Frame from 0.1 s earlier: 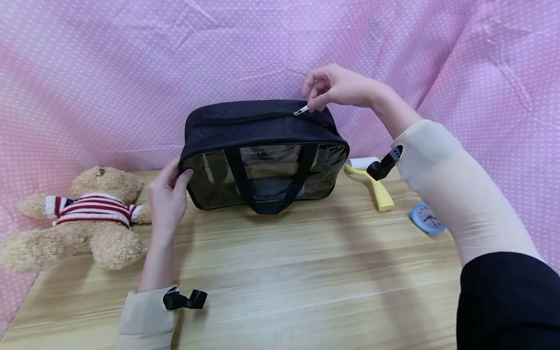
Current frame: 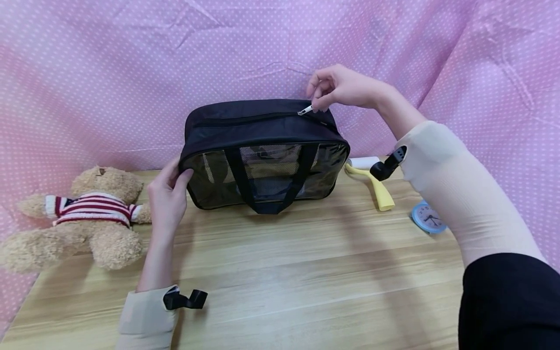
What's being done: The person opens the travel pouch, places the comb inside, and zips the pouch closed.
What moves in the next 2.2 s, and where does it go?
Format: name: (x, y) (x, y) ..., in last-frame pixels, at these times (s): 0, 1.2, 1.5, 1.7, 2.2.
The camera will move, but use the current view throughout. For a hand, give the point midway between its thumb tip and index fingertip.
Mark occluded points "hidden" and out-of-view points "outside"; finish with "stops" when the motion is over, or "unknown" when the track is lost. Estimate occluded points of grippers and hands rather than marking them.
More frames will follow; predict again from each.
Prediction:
right hand: (309, 100) (344, 114) (349, 120) (351, 123) (355, 135)

